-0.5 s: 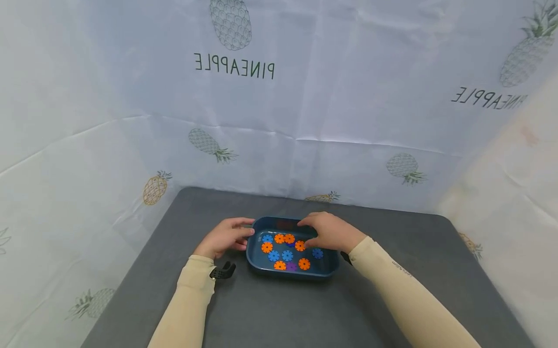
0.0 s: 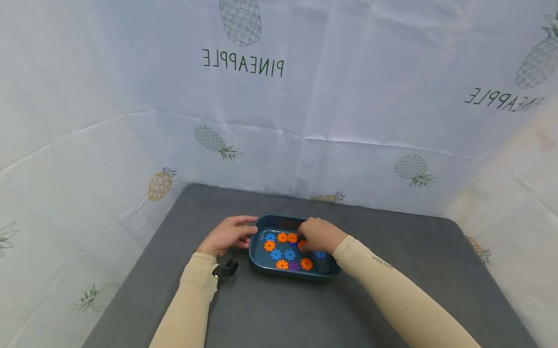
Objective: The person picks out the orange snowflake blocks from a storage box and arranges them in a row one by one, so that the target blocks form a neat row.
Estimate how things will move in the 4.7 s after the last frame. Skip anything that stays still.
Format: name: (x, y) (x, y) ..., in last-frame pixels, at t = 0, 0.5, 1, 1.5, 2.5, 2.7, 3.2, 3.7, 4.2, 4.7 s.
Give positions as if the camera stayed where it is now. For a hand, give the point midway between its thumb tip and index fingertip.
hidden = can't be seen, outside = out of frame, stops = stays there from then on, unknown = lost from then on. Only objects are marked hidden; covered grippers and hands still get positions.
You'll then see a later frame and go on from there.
orange snowflake block: (303, 246) (301, 245) hidden hidden (351, 238) (352, 243) (349, 249) stops
right hand: (300, 250) (299, 250) (299, 250) (303, 244) (353, 241) (355, 246) (352, 252) stops

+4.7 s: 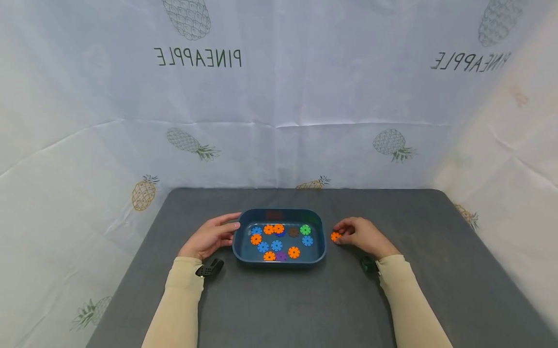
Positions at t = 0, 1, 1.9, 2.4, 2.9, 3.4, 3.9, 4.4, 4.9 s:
orange snowflake block: (294, 252) (294, 252) (290, 252) (289, 246) (290, 227) (293, 224) (319, 222) (341, 227) (349, 231)
right hand: (337, 238) (287, 250) (285, 252) (288, 251) (286, 233) (292, 229) (317, 226) (341, 228) (348, 233)

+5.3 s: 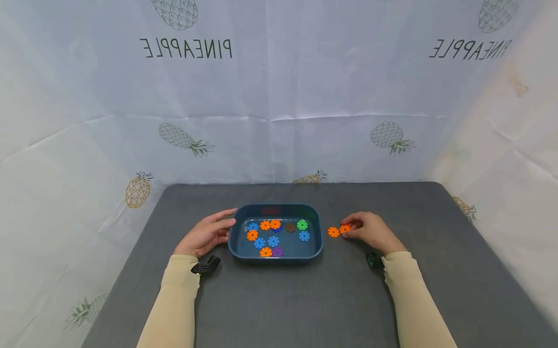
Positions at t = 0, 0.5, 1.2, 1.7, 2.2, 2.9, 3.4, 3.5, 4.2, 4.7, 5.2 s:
orange snowflake block: (276, 224) (276, 224) (276, 224) (276, 224) (273, 224) (273, 225) (278, 224) (280, 218) (289, 209) (332, 211) (356, 223)
right hand: (344, 232) (343, 233) (325, 218) (269, 220) (268, 229) (269, 230) (274, 231) (275, 226) (284, 214) (330, 214) (353, 227)

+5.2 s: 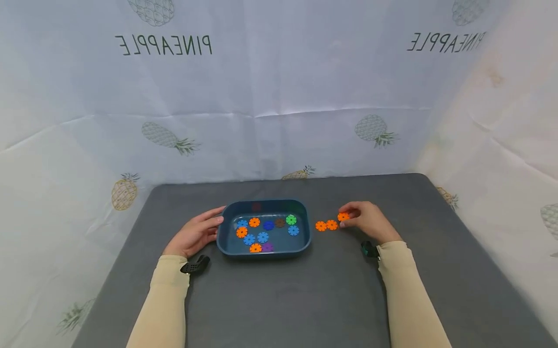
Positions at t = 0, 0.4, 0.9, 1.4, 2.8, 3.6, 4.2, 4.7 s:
right hand: (340, 220) (340, 224) (340, 225) (340, 225) (337, 216) (249, 241) (245, 253) (248, 252)

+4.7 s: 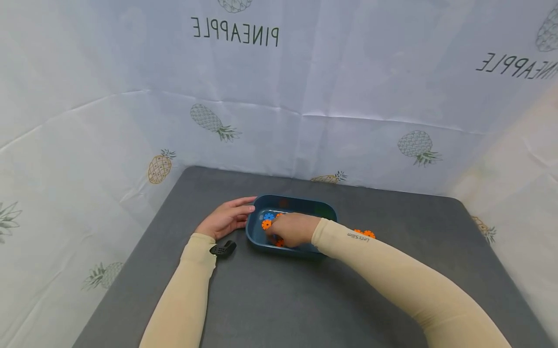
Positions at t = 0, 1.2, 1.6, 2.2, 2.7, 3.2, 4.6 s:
orange snowflake block: (280, 243) (290, 208) (328, 208) (376, 225) (383, 231) (381, 232) hidden
right hand: (276, 247) (288, 215) (328, 212) (377, 226) (382, 232) (382, 234) (316, 209)

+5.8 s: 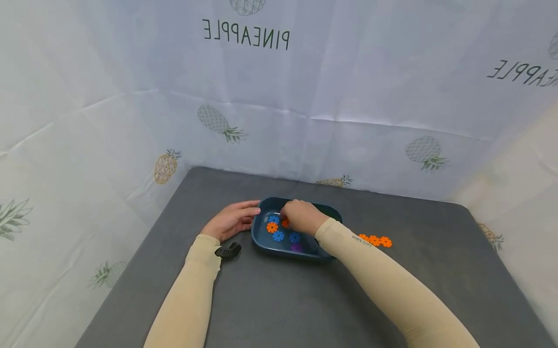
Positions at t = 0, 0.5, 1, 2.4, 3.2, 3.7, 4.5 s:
orange snowflake block: (286, 222) (291, 216) (304, 206) (401, 233) (402, 239) stops
right hand: (283, 225) (287, 220) (303, 210) (400, 236) (401, 239) (401, 239) (395, 229)

